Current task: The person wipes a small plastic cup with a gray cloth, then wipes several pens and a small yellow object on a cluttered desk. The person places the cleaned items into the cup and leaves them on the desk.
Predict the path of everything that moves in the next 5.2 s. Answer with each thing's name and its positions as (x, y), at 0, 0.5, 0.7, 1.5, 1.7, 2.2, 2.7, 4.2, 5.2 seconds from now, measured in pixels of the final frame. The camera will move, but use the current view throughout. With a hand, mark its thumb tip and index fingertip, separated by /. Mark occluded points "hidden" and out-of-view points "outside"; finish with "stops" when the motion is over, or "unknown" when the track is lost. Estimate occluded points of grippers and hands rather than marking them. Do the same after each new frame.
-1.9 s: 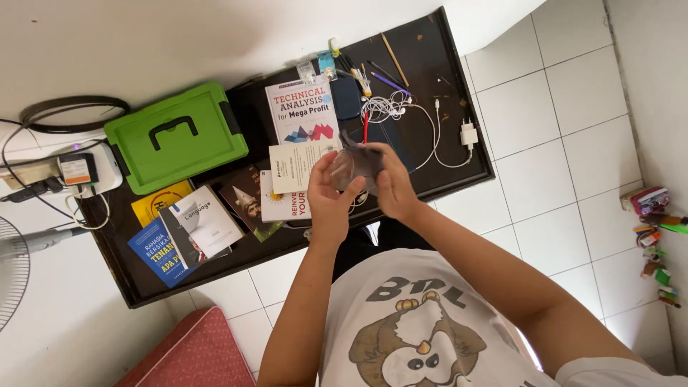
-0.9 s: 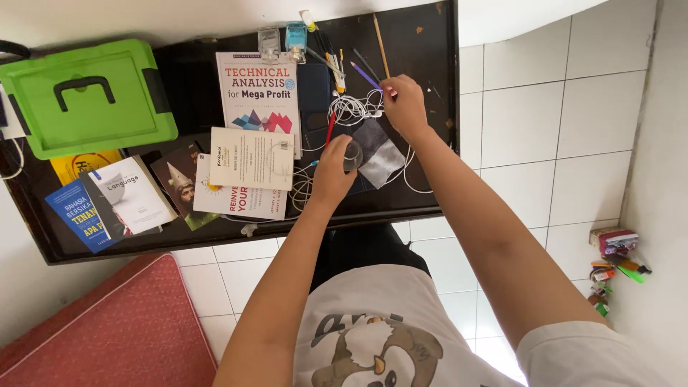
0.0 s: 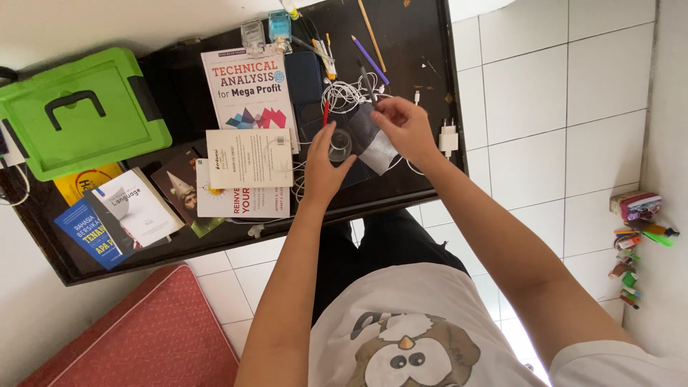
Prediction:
small clear plastic cup: (338, 145) (343, 151) (348, 157) stops
gray cloth: (372, 140) (386, 137) (389, 141) (356, 226) (388, 290) (359, 288) (364, 263) (327, 237) (310, 168)
black and clear pen: (369, 86) (394, 141) (400, 143) (369, 238) (394, 243) (439, 217) (369, 211) (396, 190) (342, 161)
red pen: (326, 114) (326, 114) (326, 114) (326, 114) (326, 114) (326, 114) (326, 114) (326, 114) (329, 131)
left hand: (354, 154)/(335, 120) (357, 164)/(343, 134) (364, 160)/(339, 126) (333, 219)/(352, 212) (376, 262)/(370, 245) (341, 253)/(330, 255) (345, 230)/(330, 249) (314, 209)/(325, 212) (321, 166)/(314, 162)
right hand: (371, 117)/(374, 109) (392, 158)/(396, 155) (395, 152)/(395, 153) (391, 233)/(387, 235) (397, 247)/(392, 241) (460, 211)/(461, 202) (379, 232)/(370, 223) (386, 187)/(385, 177) (336, 167)/(338, 161)

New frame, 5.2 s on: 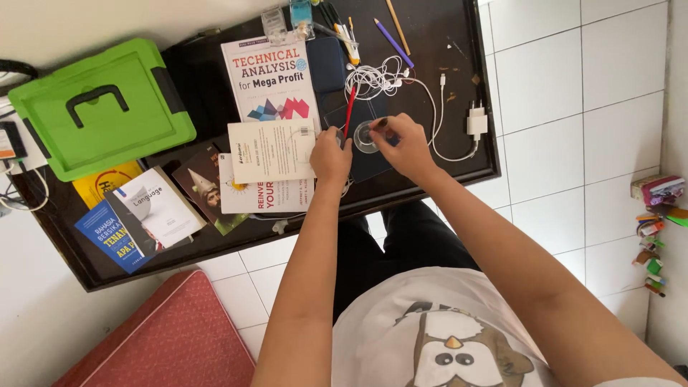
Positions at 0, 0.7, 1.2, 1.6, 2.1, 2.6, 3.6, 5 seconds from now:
gray cloth: (340, 140) (351, 189) (368, 190) (428, 183) (443, 192) (442, 220) (424, 196) (479, 172)
red pen: (349, 110) (373, 148) (395, 198) (467, 169) (406, 191) (438, 185) (423, 164) (354, 168)
left hand: (348, 141)/(340, 138) (365, 182)/(361, 178) (375, 186)/(372, 176) (382, 184)/(371, 182) (406, 189)/(412, 192) (437, 218)/(450, 218) (414, 199)/(422, 197) (345, 165)/(335, 160)
right hand: (370, 134)/(372, 128) (387, 157)/(383, 138) (393, 195)/(391, 209) (459, 178)/(462, 185) (438, 230)/(442, 211) (440, 208)/(436, 187) (421, 187)/(403, 175) (481, 145)/(474, 169)

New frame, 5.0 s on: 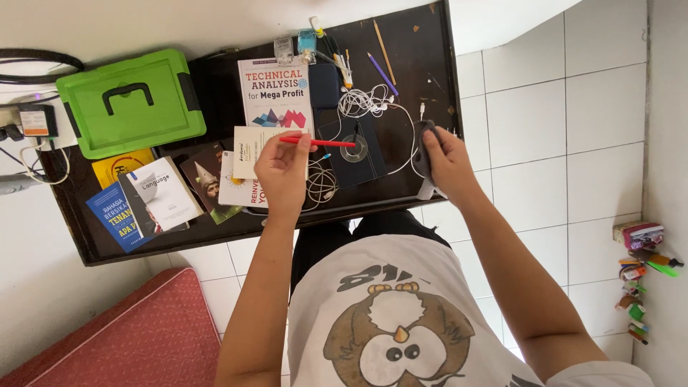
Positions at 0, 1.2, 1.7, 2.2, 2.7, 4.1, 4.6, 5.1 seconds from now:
gray cloth: (424, 157) (398, 82) (392, 94) (408, 140) (371, 157) (385, 141) (386, 150) (378, 156)
red pen: (318, 142) (365, 129) stops
purple pen: (383, 74) (381, 67) (366, 66) (354, 118) (362, 129) (369, 140) (321, 144) (311, 146)
left hand: (309, 136)/(302, 132) (358, 133)/(354, 115) (347, 132)/(347, 124) (357, 134)/(366, 139) (358, 157)/(366, 157) (358, 162)/(371, 184) (357, 158)/(336, 166) (365, 165)/(327, 167)
right hand: (426, 133)/(420, 154) (395, 85)/(398, 86) (380, 96)/(382, 87) (419, 125)/(395, 101) (390, 144)/(360, 140) (397, 120)/(384, 125) (383, 154)/(375, 148) (376, 164)/(364, 151)

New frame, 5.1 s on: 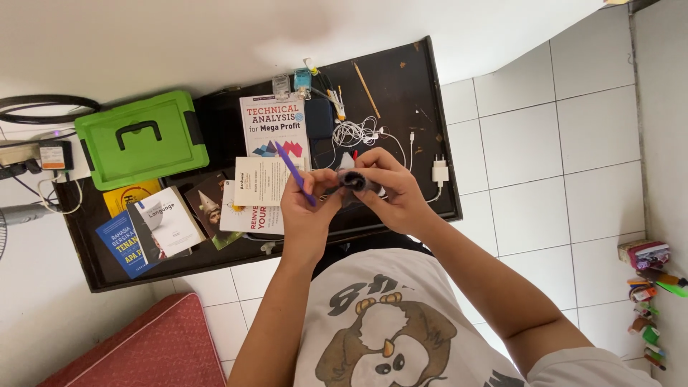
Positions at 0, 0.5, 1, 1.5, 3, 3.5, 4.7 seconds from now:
gray cloth: (356, 181) (350, 184) (352, 181) (347, 189) (338, 182) (362, 160) (355, 213)
purple pen: (296, 173) (305, 176) (279, 177) (299, 196) (337, 207) (332, 192) (327, 186)
left hand: (347, 189)/(311, 192) (343, 190)/(315, 198) (323, 188)/(298, 198) (336, 188)/(314, 213) (358, 220)/(342, 231) (356, 217)/(335, 222) (332, 191)/(300, 204)
right hand: (354, 188)/(343, 177) (354, 190)/(339, 172) (355, 177)/(348, 170) (339, 191)/(342, 181) (339, 191)/(334, 175) (366, 142)/(356, 137) (344, 191)/(353, 215)

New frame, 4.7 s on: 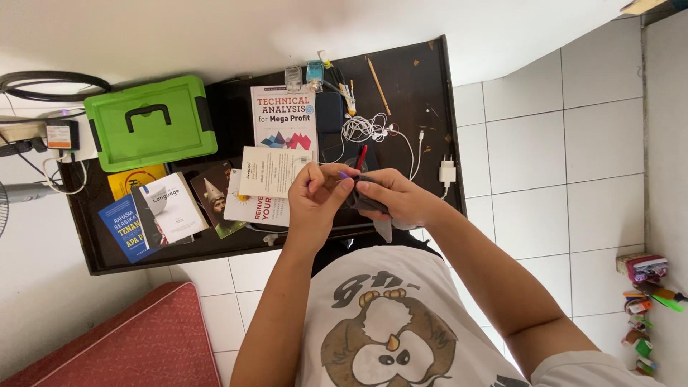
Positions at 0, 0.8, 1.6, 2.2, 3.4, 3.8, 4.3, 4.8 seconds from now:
gray cloth: (371, 204) (378, 184) (405, 184) (392, 184) (410, 203) (425, 163) (426, 143) (419, 124)
purple pen: (344, 176) (332, 169) (346, 179) (350, 179) (371, 187) (357, 164) (360, 163) (363, 162)
left hand: (349, 181)/(316, 192) (312, 159)/(285, 189) (343, 190)/(335, 181) (341, 192)/(340, 172) (361, 185)/(362, 178) (350, 162)/(350, 159) (368, 162)/(365, 159) (354, 165)/(348, 150)
right hand: (361, 182)/(368, 206) (360, 181)/(354, 170) (377, 177)/(376, 175) (378, 178)/(371, 174) (391, 179)/(388, 179) (408, 140)/(399, 142) (408, 124)/(409, 123) (390, 111)/(397, 107)

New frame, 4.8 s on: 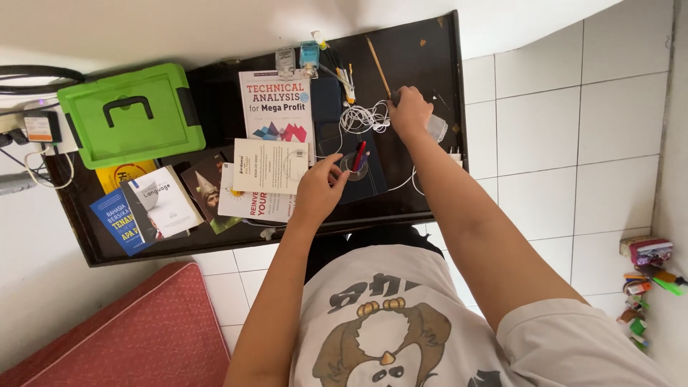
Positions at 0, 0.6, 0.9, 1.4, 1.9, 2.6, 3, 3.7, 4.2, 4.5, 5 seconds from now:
gray cloth: (421, 118) (379, 176) (391, 179) (344, 193) (343, 197) (339, 211) (383, 158) (351, 212) (369, 225) (366, 196) (345, 217)
yellow wooden pencil: (380, 68) (326, 142) (316, 158) (334, 162) (350, 158) (355, 169) (357, 195) (317, 170) (284, 212) (318, 232) (335, 229)
left hand: (346, 174)/(341, 156) (351, 167)/(351, 151) (335, 179)/(346, 188) (331, 195)/(339, 214) (329, 209)/(338, 229) (324, 216)/(328, 241) (332, 223)/(336, 247) (334, 224)/(327, 240) (284, 204)/(300, 203) (324, 224)/(338, 228) (336, 227)/(353, 240)
right hand: (391, 103)/(398, 98) (364, 181)/(361, 171) (389, 167)/(364, 150) (384, 184)/(337, 175) (344, 192)/(333, 189) (334, 203)/(327, 199) (391, 140)/(384, 136) (347, 196)/(337, 198) (352, 210)/(358, 221) (371, 182)/(352, 184) (365, 210)/(341, 209)

